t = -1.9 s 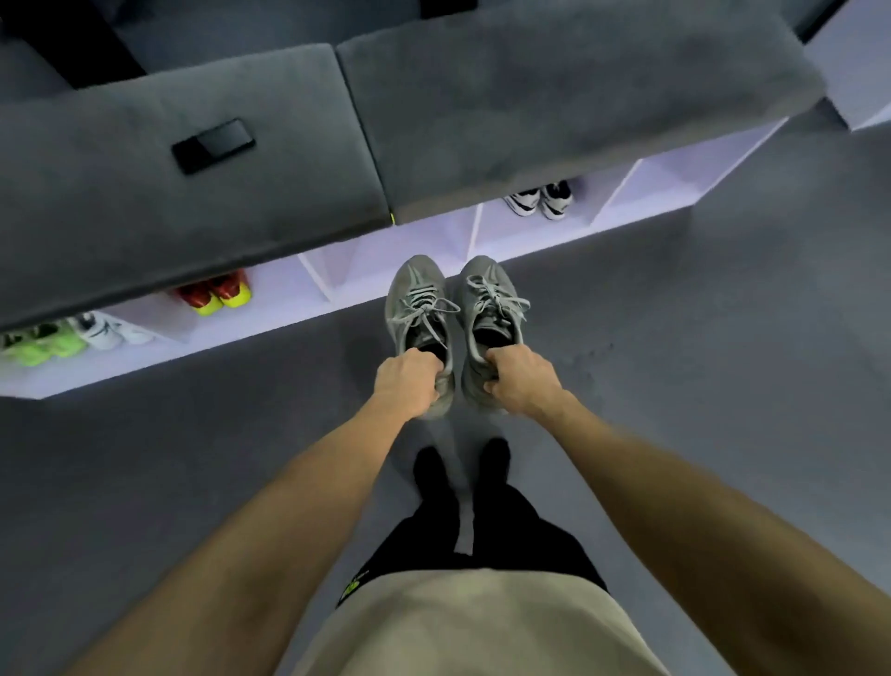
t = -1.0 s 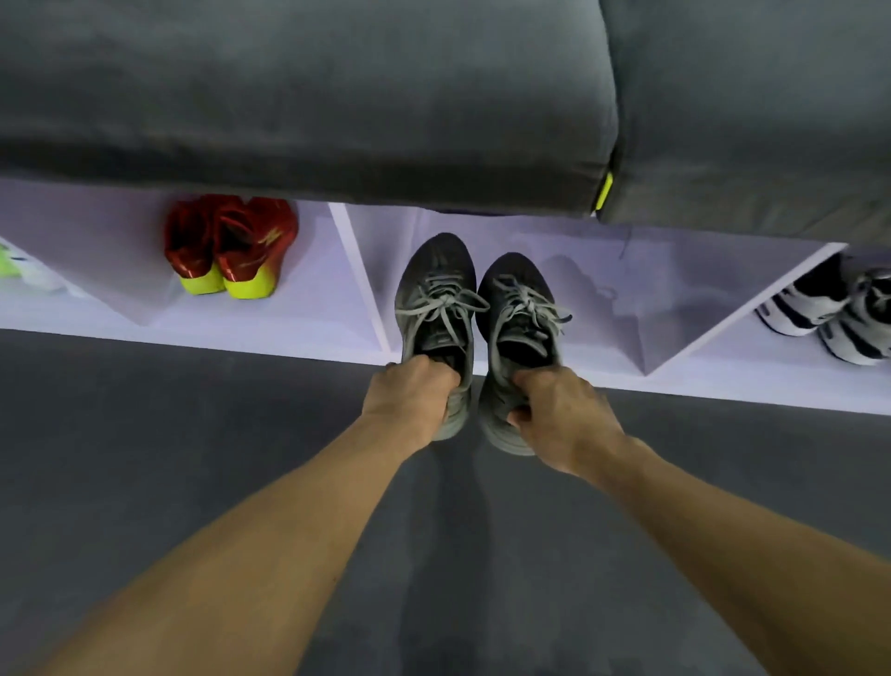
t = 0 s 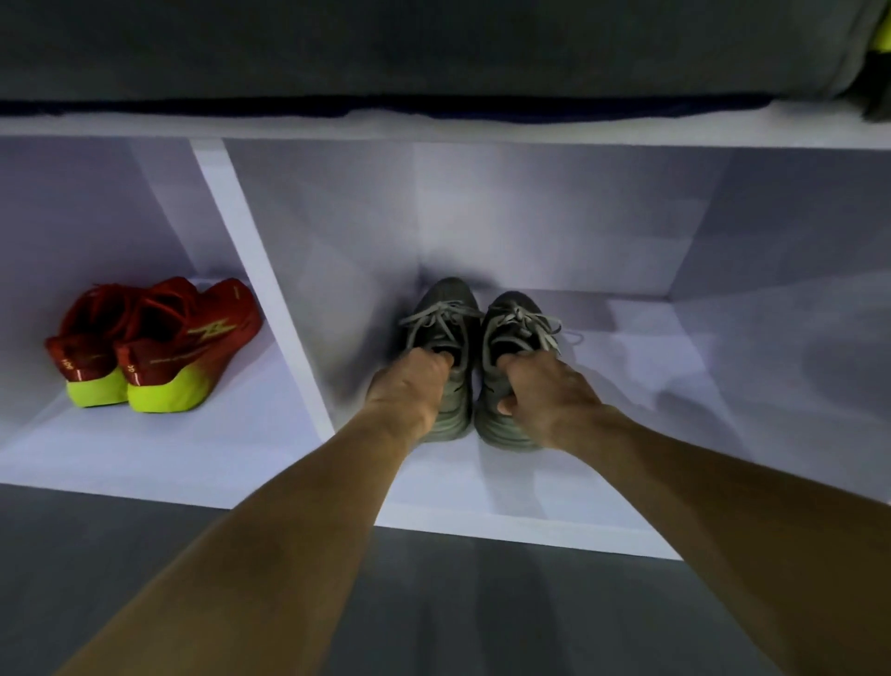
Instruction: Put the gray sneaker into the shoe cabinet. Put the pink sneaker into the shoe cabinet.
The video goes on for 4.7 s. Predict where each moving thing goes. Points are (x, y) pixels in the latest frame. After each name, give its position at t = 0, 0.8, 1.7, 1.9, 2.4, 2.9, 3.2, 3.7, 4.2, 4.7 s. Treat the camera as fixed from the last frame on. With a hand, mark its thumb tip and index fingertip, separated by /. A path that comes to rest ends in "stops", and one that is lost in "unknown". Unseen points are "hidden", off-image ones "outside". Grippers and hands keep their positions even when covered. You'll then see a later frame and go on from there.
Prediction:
gray sneaker (right shoe): (512, 361) (536, 360) (536, 360) (536, 360) (536, 360) hidden hidden hidden hidden hidden
left hand: (445, 370)/(435, 363) outside/(409, 606) unknown
right hand: (503, 398)/(504, 379) outside/(536, 607) unknown

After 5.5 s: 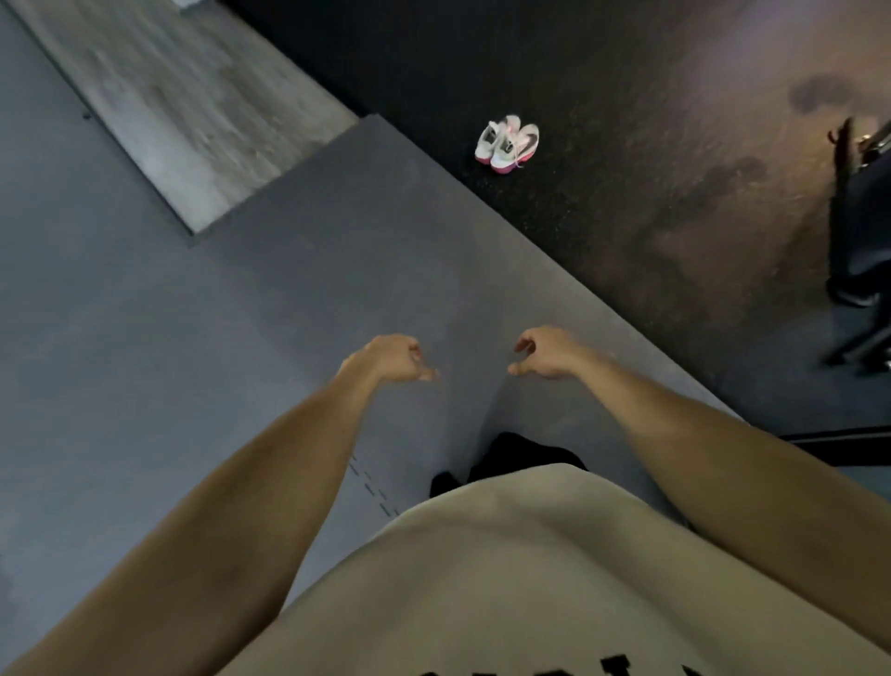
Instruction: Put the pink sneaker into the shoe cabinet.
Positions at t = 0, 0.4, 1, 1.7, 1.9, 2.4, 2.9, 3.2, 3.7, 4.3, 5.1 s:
white and pink sneaker (left shoe): (494, 139) (494, 139) (494, 139) (494, 139) (494, 139) (494, 139) (498, 136) (497, 126) (509, 37) outside outside
white and pink sneaker (right shoe): (517, 148) (517, 148) (517, 148) (517, 148) (517, 148) (517, 148) (518, 145) (513, 137) (532, 47) outside outside
left hand: (439, 368)/(422, 354) (446, 202)/(429, 196) (446, 57)/(437, 58) outside/(481, 1) (491, 15)/(489, 16) (483, 104)/(486, 101) (483, 148)/(487, 148) (482, 136)/(486, 137) (492, 46)/(495, 48) outside outside
right hand: (504, 364)/(516, 344) (500, 204)/(509, 196) (491, 61)/(501, 64) (522, 3)/(533, 12) (521, 20)/(533, 29) (502, 103)/(512, 107) (494, 154)/(497, 153) (497, 142)/(498, 141) (511, 49)/(511, 48) outside outside

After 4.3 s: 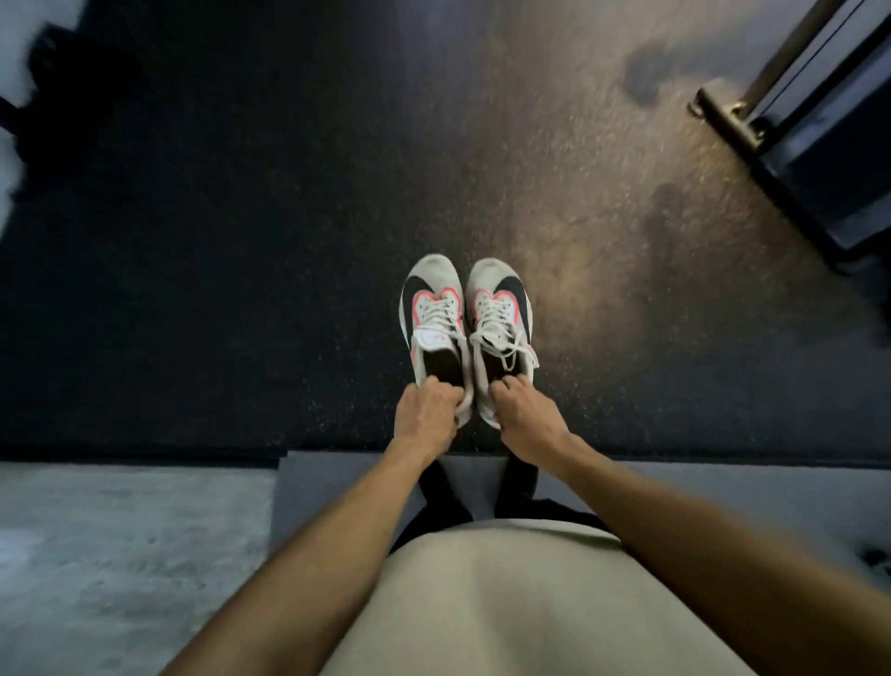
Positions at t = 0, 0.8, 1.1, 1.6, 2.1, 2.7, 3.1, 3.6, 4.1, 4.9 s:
white and pink sneaker (left shoe): (436, 336) (670, 343) (823, 476) outside outside outside hidden hidden hidden hidden
white and pink sneaker (right shoe): (501, 339) (733, 412) (877, 581) outside outside hidden hidden hidden hidden hidden
left hand: (450, 408)/(455, 408) (628, 420)/(637, 422) (752, 553)/(751, 556) outside outside outside unknown
right hand: (505, 413)/(497, 398) (665, 476)/(669, 466) (781, 639)/(794, 624) outside outside outside unknown

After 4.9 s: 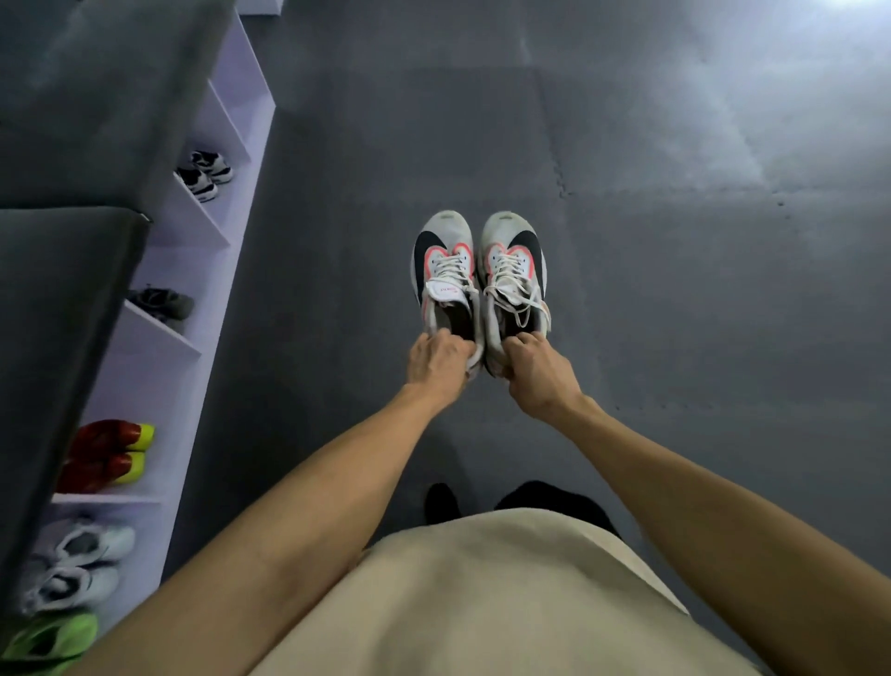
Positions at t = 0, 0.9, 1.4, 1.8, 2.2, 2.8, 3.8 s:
white and pink sneaker (left shoe): (448, 291) (293, 93) (209, 87) (186, 101) (201, 150) (212, 228) (173, 264)
white and pink sneaker (right shoe): (514, 291) (333, 66) (237, 52) (202, 63) (210, 117) (218, 201) (182, 242)
left hand: (465, 354)/(467, 352) (336, 131)/(337, 133) (257, 113)/(259, 113) (243, 116)/(244, 117) (248, 159)/(248, 159) (246, 233)/(245, 231) (196, 269)/(189, 267)
right hand: (519, 368)/(511, 356) (362, 115)/(359, 112) (279, 84)/(273, 84) (255, 84)/(246, 87) (254, 127)/(249, 131) (250, 208)/(247, 210) (203, 251)/(197, 253)

